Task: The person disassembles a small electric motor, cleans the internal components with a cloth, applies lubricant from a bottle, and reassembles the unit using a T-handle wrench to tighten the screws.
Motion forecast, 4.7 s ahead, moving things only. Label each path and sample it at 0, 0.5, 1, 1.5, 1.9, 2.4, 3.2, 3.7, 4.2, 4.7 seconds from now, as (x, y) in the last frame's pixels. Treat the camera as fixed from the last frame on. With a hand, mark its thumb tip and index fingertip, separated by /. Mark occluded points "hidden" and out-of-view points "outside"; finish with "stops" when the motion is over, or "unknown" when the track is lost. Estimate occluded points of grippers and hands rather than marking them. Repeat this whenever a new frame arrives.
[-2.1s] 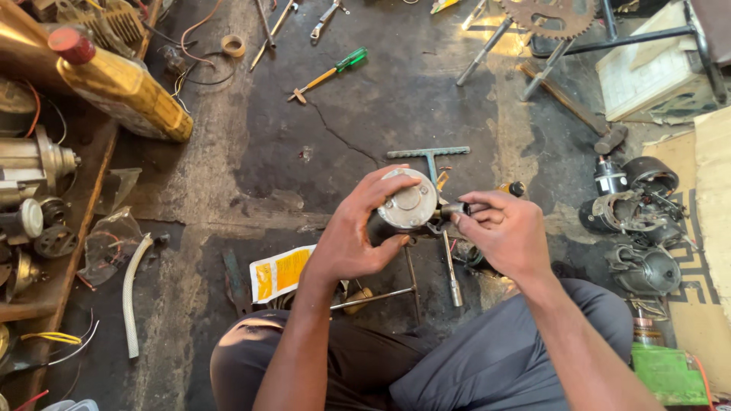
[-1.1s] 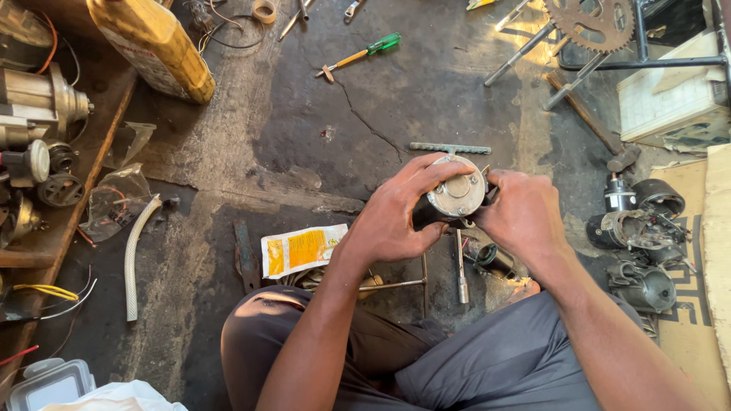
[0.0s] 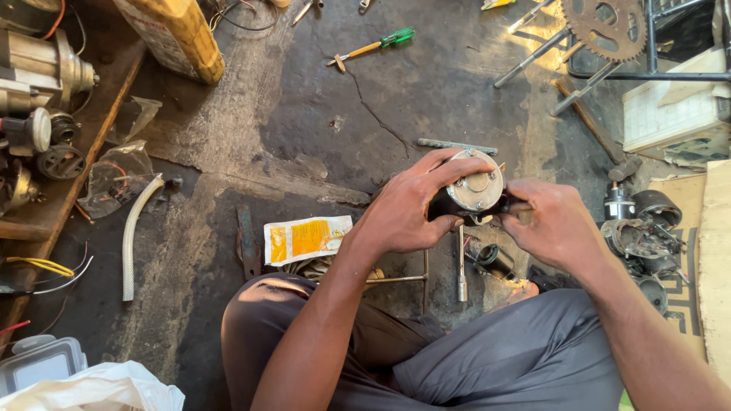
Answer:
dirty grey cloth rag: (308, 268) (308, 268) (308, 268) (308, 268) (308, 268) (308, 268) (426, 281) (528, 292) (510, 228) (510, 243)
yellow and white packet: (307, 239) (307, 239) (307, 239) (307, 239) (307, 239) (307, 239) (307, 227) (317, 224) stops
right hand: (502, 220)/(499, 195) (494, 223)/(491, 208) (496, 221)/(485, 205) (493, 220)/(489, 199) (490, 221)/(504, 207) (481, 217)/(496, 196) (360, 246)/(355, 238) (566, 294)/(574, 271) (497, 224)/(506, 197) (512, 230)/(524, 215)

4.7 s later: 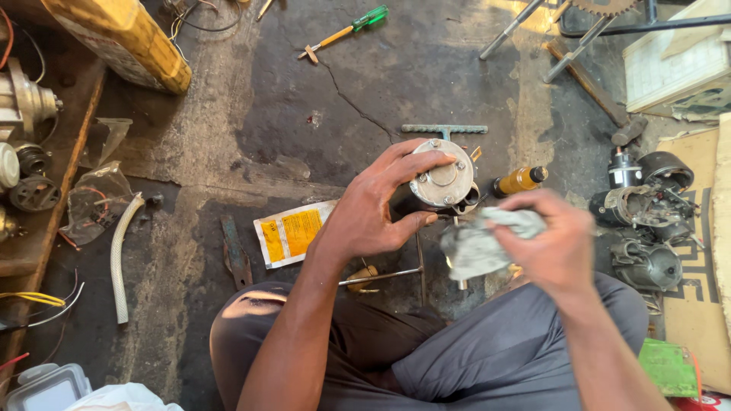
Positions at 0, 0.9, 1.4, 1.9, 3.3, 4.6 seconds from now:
dirty grey cloth rag: (485, 240) (482, 206) (484, 196) (492, 199) (425, 281) (425, 281)
right hand: (497, 219)/(507, 202) (490, 184)/(501, 173) (485, 184)/(486, 168) (492, 176)/(497, 165) (465, 206)/(478, 191) (459, 203)/(476, 183)

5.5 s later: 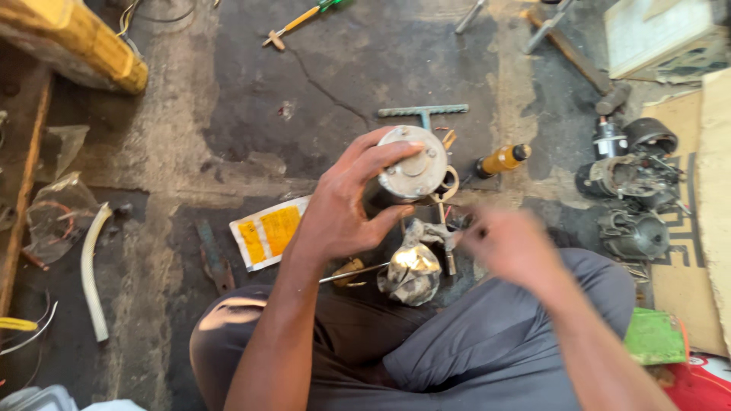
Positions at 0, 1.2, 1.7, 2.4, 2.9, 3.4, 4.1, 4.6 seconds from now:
starter motor with silver end cap: (409, 171) (414, 179) (412, 177) (421, 179) stops
small amber oil bottle with black cap: (501, 161) (511, 170) (551, 182) (477, 223) (484, 215) (492, 201) (491, 177) (486, 194)
right hand: (455, 240)/(453, 206) (497, 189)/(500, 164) (538, 197)/(545, 165) (519, 210)/(521, 183) (523, 208)/(531, 181) (525, 198)/(537, 176) (523, 177)/(522, 149) (519, 187)/(520, 162)

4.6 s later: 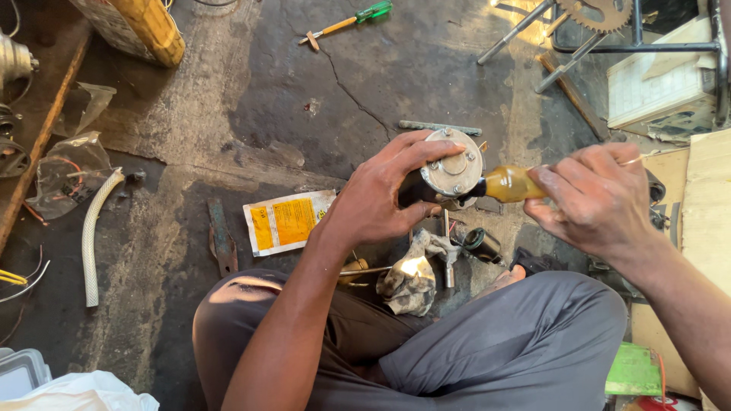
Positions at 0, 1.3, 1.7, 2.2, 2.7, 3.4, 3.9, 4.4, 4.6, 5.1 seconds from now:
small silver solenoid plunger: hidden hidden hidden (477, 185) (479, 179) (480, 168) stops
small amber oil bottle with black cap: (513, 184) (419, 264) (394, 252) (399, 246) stops
small coil spring: hidden hidden hidden hidden hidden (482, 169) (492, 147) hidden hidden hidden
left hand: (435, 215)/(457, 145) (435, 215)/(459, 146) (435, 215)/(459, 147) (444, 213)/(458, 144) (440, 204)/(458, 121) (456, 204)/(455, 125) (454, 202)/(451, 116) (445, 206)/(441, 118) (443, 205)/(439, 119) (441, 207)/(437, 123)
right hand: (530, 196)/(534, 171) (421, 281)/(421, 246) (394, 263)/(386, 237) (494, 200)/(481, 191) (471, 189)/(469, 180) (471, 178)/(474, 168) (495, 154)/(496, 129) (476, 183)/(471, 163) (468, 189)/(470, 159) (463, 184)/(468, 165)

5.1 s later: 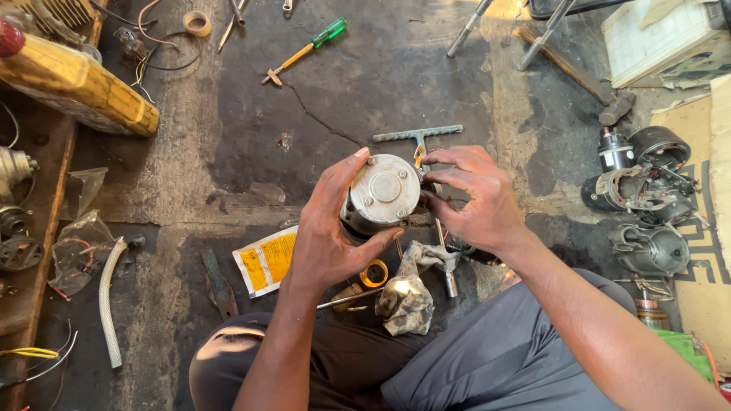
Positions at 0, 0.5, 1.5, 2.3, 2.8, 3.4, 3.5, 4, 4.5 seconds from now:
small amber oil bottle with black cap: (373, 274) (373, 274) (373, 274) (373, 274) (367, 282) (490, 192) (474, 184) (440, 185) (441, 187)
left hand: (397, 231)/(364, 153) (398, 231)/(363, 152) (394, 233)/(362, 153) (391, 237)/(350, 150) (391, 241)/(344, 147) (395, 236)/(337, 141) (394, 235)/(339, 140) (395, 237)/(346, 141) (396, 239)/(347, 140)
right hand: (426, 198)/(425, 178) (482, 157)/(465, 145) (428, 199)/(422, 169) (416, 270)/(418, 252) (378, 296)/(375, 262) (515, 201)/(513, 166) (514, 188)/(507, 154) (489, 176)/(476, 146) (490, 174)/(476, 145)

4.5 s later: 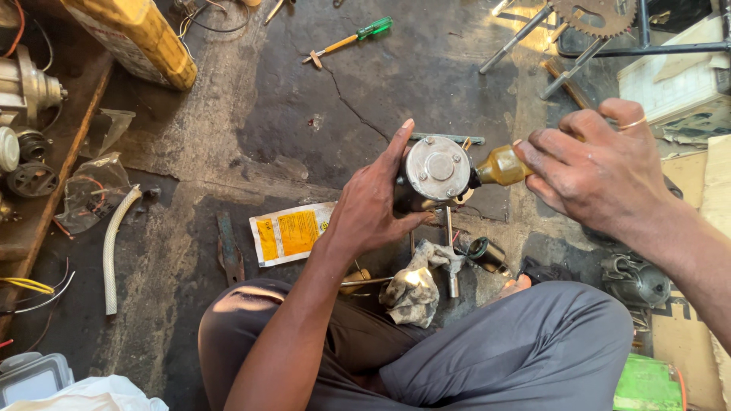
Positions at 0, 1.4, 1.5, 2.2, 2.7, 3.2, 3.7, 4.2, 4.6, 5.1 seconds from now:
small amber oil bottle with black cap: (505, 166) (375, 261) (381, 260) (381, 253) stops
black cylindrical solenoid: (485, 253) (485, 253) (485, 253) (485, 253) (476, 245) (490, 238) (529, 288) (515, 282) (591, 226) (581, 210)
left hand: (426, 223)/(404, 119) (429, 220)/(435, 147) (430, 221)/(435, 148) (431, 215)/(431, 145) (432, 215)/(428, 139) (499, 269)/(517, 249) (510, 320)/(510, 255) (478, 271)/(472, 248) (504, 246)/(471, 226) (461, 180)/(462, 141)
right hand: (529, 173)/(523, 143) (380, 274)/(379, 244) (383, 274)/(385, 245) (436, 276)/(427, 266) (480, 268)/(484, 242) (482, 248)/(485, 214) (561, 292)/(498, 261) (528, 325)/(480, 254) (561, 260)/(548, 204) (552, 235)/(552, 192)

